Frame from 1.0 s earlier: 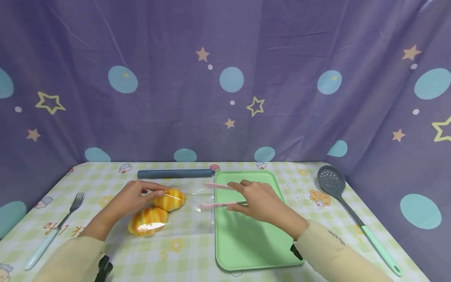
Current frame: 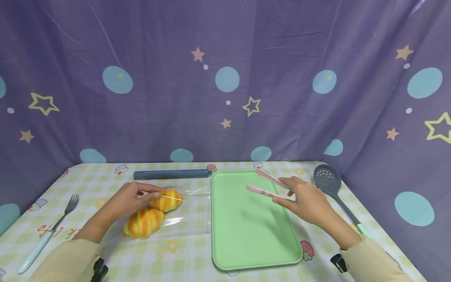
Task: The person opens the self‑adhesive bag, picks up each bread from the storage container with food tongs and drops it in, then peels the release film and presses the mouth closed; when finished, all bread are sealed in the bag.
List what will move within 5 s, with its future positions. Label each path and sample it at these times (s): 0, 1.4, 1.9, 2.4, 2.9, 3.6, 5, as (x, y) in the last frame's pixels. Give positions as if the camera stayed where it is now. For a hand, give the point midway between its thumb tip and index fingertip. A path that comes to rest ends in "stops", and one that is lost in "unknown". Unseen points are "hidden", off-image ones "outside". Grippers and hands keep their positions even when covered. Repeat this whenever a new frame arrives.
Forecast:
pink-tipped food tongs: (276, 189) (303, 199) (301, 201) (300, 202) (301, 203) (304, 209) (304, 209)
right hand: (271, 189) (299, 206) (297, 202) (296, 203) (297, 197) (252, 199) (191, 222)

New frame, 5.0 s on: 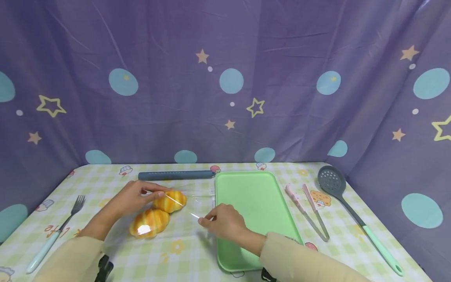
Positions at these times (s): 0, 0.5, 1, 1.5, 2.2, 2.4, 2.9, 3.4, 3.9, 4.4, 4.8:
clear self-adhesive bag with two bread rolls: (171, 213) (171, 213) (172, 213) (177, 213) (179, 213) (179, 213) (179, 213) (176, 211) (173, 208) (176, 199) (177, 193)
left hand: (163, 193) (165, 196) (180, 179) (194, 175) (197, 186) (197, 189) (194, 184) (188, 179) (182, 170) (173, 157) (160, 149)
right hand: (195, 223) (195, 229) (194, 235) (194, 237) (194, 236) (194, 236) (191, 235) (191, 229) (195, 218) (205, 199) (208, 186)

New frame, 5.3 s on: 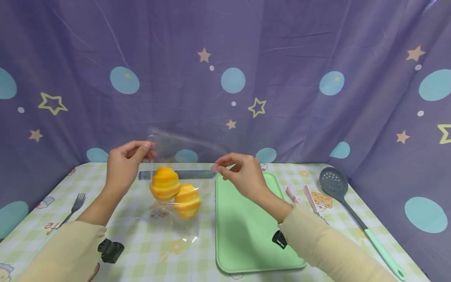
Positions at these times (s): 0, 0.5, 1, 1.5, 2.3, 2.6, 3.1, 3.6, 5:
left hand: (147, 144) (143, 149) (143, 151) (133, 152) (131, 158) (131, 160) (130, 162) (130, 156) (136, 156)
right hand: (211, 168) (210, 161) (207, 151) (211, 153) (207, 161) (209, 161) (208, 162) (205, 159) (141, 158)

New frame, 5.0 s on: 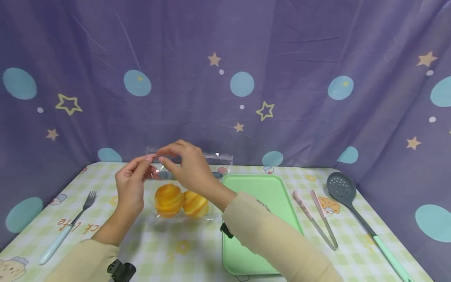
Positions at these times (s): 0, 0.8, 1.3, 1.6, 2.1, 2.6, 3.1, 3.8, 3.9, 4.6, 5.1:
thin clear release film strip: hidden hidden hidden hidden hidden hidden hidden (180, 147) (181, 146) (196, 146) (208, 147)
left hand: (148, 156) (153, 156) (160, 156) (162, 156) (164, 156) (164, 156) (164, 155) (155, 151) (153, 150) (149, 148) (149, 148)
right hand: (153, 158) (151, 153) (158, 154) (161, 152) (165, 150) (165, 149) (166, 148) (180, 143) (182, 143) (202, 143) (217, 145)

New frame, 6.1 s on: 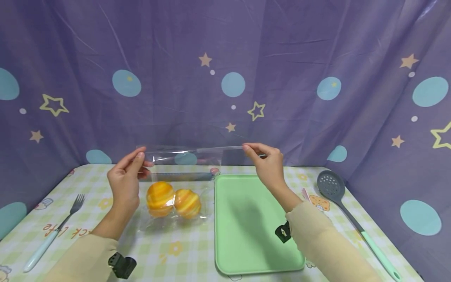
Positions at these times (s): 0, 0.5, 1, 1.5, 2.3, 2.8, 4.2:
thin clear release film strip: (221, 148) (231, 149) (241, 151) (250, 152) (259, 154) (248, 162) (231, 187)
right hand: (238, 146) (251, 147) (264, 149) (276, 152) (289, 153) (275, 156) (246, 174)

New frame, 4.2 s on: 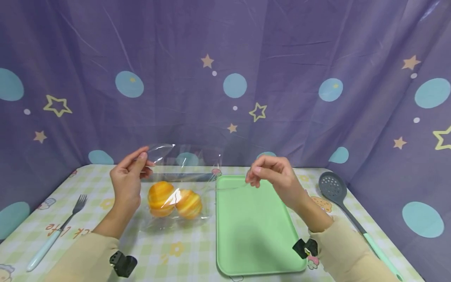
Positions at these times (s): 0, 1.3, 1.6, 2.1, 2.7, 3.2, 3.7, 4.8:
thin clear release film strip: (233, 187) (213, 237) (211, 253) (203, 261) (195, 257) (197, 255) (199, 250) (200, 248)
right hand: (248, 174) (219, 244) (212, 248) (191, 255) (189, 250) (190, 251) (199, 245) (198, 216)

